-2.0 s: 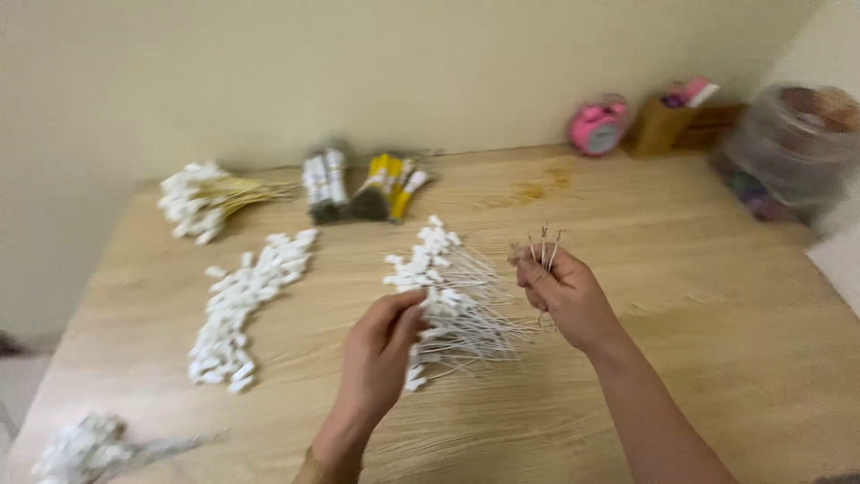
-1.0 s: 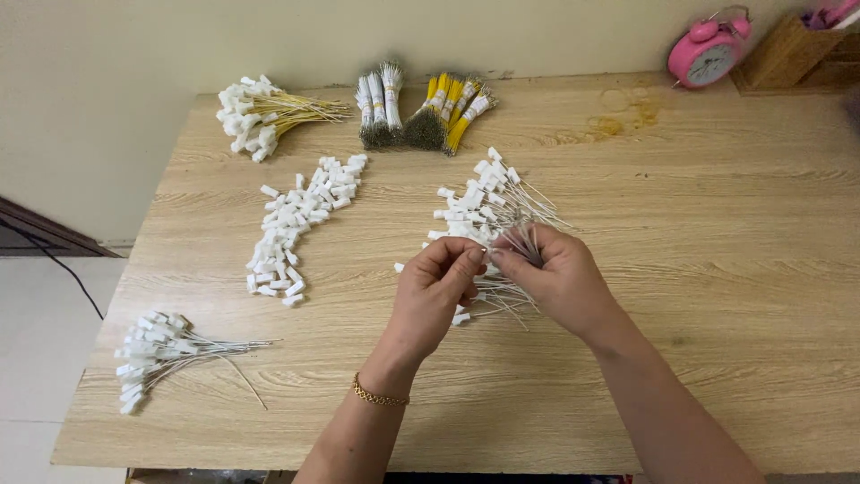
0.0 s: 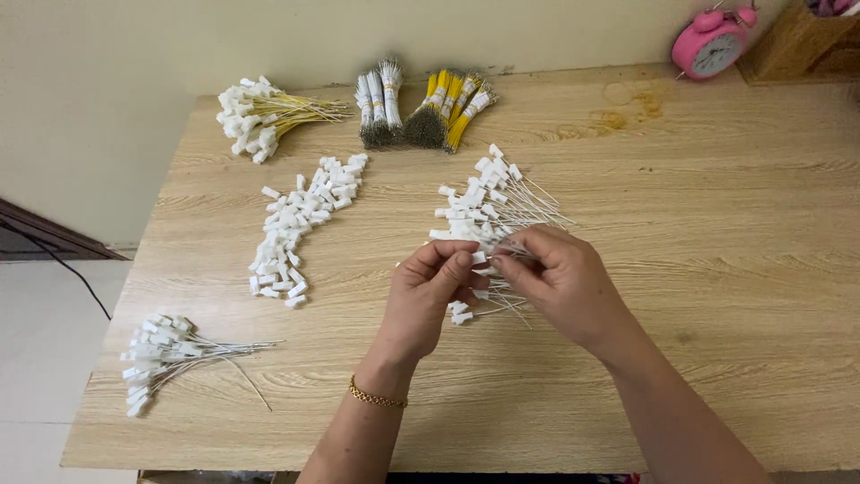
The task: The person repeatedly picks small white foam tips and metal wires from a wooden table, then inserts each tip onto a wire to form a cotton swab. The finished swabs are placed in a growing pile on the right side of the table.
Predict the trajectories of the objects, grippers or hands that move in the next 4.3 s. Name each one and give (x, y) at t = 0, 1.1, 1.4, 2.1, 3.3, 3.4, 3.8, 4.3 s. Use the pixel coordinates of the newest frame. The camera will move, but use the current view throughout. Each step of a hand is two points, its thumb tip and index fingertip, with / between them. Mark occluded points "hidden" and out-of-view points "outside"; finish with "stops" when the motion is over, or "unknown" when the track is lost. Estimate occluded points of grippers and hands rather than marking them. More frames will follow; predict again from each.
bunch of thin white wires: (521, 254) (610, 180) (596, 208) (509, 233) (521, 239) (519, 238) (591, 218) (615, 203)
small white tip: hidden hidden hidden (443, 207) (483, 234) (486, 233) (468, 207) hidden
left hand: (462, 256)/(475, 250) (441, 223)/(434, 211) (350, 188)/(345, 175) (426, 205)/(441, 197) (470, 228)/(472, 226) (470, 227)/(474, 226) (462, 205)/(465, 206) (565, 266)/(543, 230)
right hand: (498, 264)/(502, 262) (594, 187)/(592, 168) (571, 216)/(567, 214) (489, 237)/(490, 231) (501, 243)/(505, 243) (500, 242)/(504, 240) (598, 183)/(582, 184) (630, 169)/(608, 173)

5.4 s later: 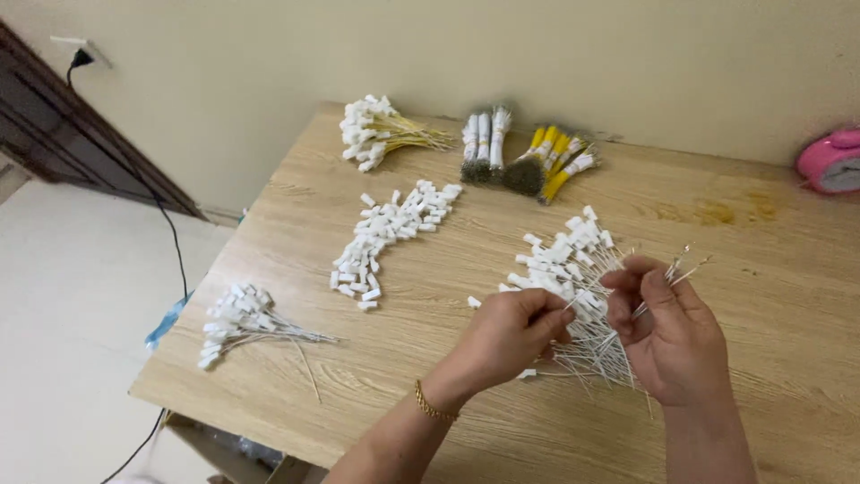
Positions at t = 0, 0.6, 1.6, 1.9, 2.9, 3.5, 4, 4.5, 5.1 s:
bunch of thin white wires: (653, 296) (678, 316) (667, 335) (696, 331) (612, 329) (606, 327) (675, 322) (668, 318) (622, 323)
pile of loose white tips: (386, 233) (391, 225) (419, 198) (415, 194) (417, 206) stops
small white tip: hidden hidden hidden hidden (556, 308) (561, 313) (532, 297) hidden hidden
small white tip: hidden hidden hidden hidden hidden hidden hidden (387, 239) (552, 297)
left hand: (571, 317)/(569, 324) (395, 305)/(338, 243) (432, 234)/(424, 220) (440, 234)/(435, 223) (538, 308)/(553, 300) (546, 310)/(560, 304) (548, 305)/(549, 287) (402, 250)/(384, 229) (541, 294)/(555, 285)
right hand: (657, 275)/(632, 266) (690, 290)/(673, 301) (642, 329)/(637, 320) (664, 330)/(657, 322) (590, 335)/(596, 322) (588, 324)/(587, 321) (662, 299)/(645, 296) (646, 315)/(639, 305) (597, 324)/(598, 324)

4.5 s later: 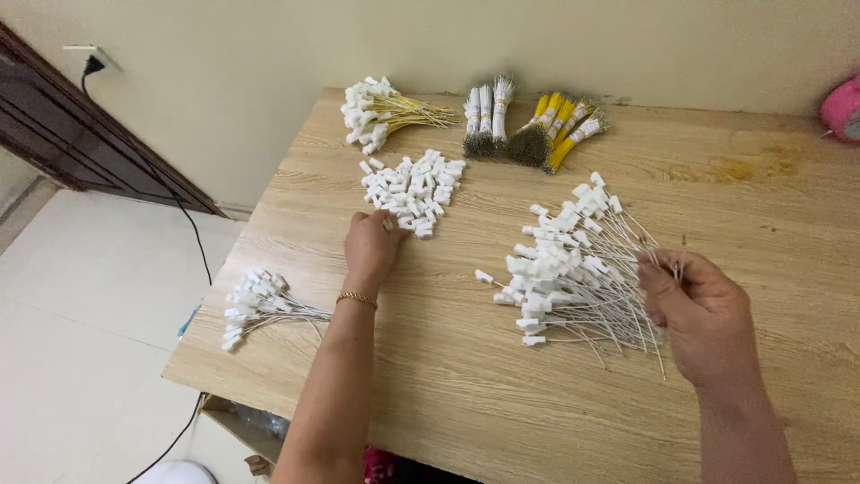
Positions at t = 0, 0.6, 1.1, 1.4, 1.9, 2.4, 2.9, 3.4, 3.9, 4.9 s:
bunch of thin white wires: (672, 273) (625, 282) (623, 283) (615, 288) (608, 287) (606, 288) (620, 272) (704, 266) (648, 278) (626, 292)
small white tip: (390, 223) (552, 262) (566, 270) (557, 270) (555, 275) (555, 278) (576, 260) hidden hidden hidden
small white tip: hidden hidden hidden hidden hidden hidden hidden hidden (434, 230) (563, 278)
left hand: (406, 233)/(386, 214) (541, 260)/(555, 251) (560, 270)/(578, 258) (549, 273)/(561, 259) (552, 281)/(560, 267) (557, 282)/(564, 270) (573, 267)/(575, 254) (425, 233)/(431, 224) (439, 244)/(436, 220) (548, 277)/(567, 271)
right hand: (649, 272)/(642, 263) (599, 284)/(601, 285) (599, 286)/(595, 274) (596, 289)/(592, 276) (591, 293)/(592, 279) (587, 294)/(586, 291) (605, 266)/(595, 268) (678, 258)/(684, 262) (622, 273)/(620, 271) (607, 293)/(610, 287)

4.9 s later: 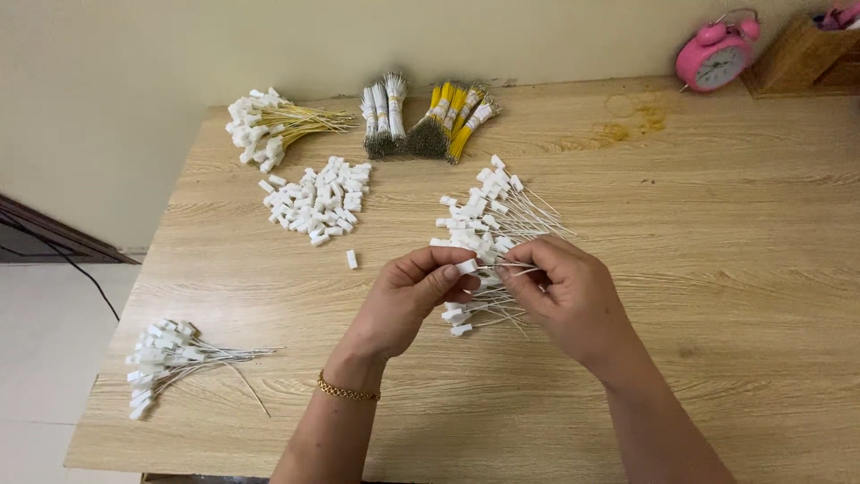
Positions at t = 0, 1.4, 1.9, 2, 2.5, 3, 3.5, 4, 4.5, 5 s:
bunch of thin white wires: (521, 269) (503, 264) (526, 241) (535, 230) (511, 261) (513, 261) (502, 260) (501, 260) (500, 261) (498, 251)
small white tip: (352, 259) (352, 259) (384, 256) (391, 255) (422, 251) (471, 255) (451, 249) (455, 253) (463, 253) hidden
left hand: (452, 268)/(469, 259) (453, 259)/(464, 256) (388, 239)/(379, 224) (369, 249)/(348, 230) (419, 250)/(427, 241) (462, 255)/(469, 252) (433, 243)/(450, 227) (437, 248)/(449, 234) (446, 250)/(455, 237) (410, 229)/(410, 215)
right hand: (505, 274)/(507, 267) (488, 264)/(488, 261) (514, 228)/(506, 235) (522, 224)/(517, 219) (488, 261)/(489, 262) (492, 265)/(488, 262) (484, 265)/(482, 258) (483, 265)/(485, 258) (484, 267)/(486, 257) (484, 251)/(480, 251)

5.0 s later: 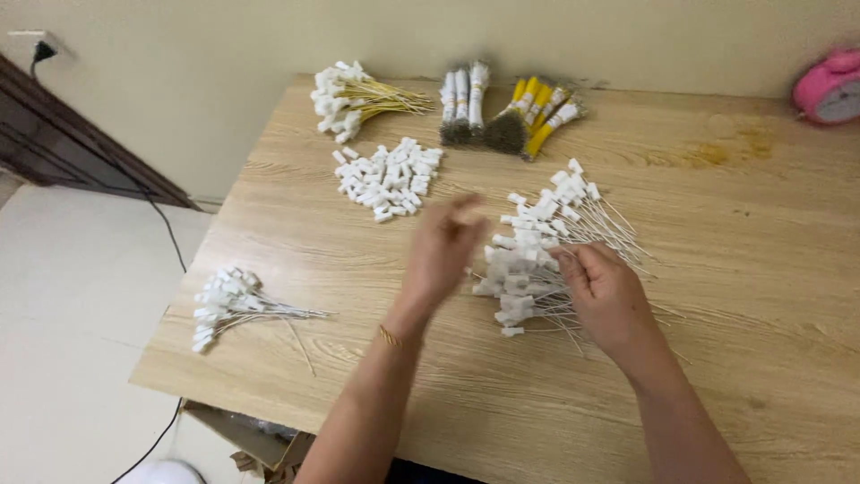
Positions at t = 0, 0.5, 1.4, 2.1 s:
bunch of thin white wires: (572, 258) (583, 252) (595, 271) (582, 273)
left hand: (482, 221)/(483, 206) (387, 223)/(379, 218) (529, 257)/(538, 240) (530, 258)/(537, 245)
right hand: (558, 256)/(552, 255) (579, 257)/(580, 255) (574, 277)/(571, 269) (563, 274)/(568, 270)

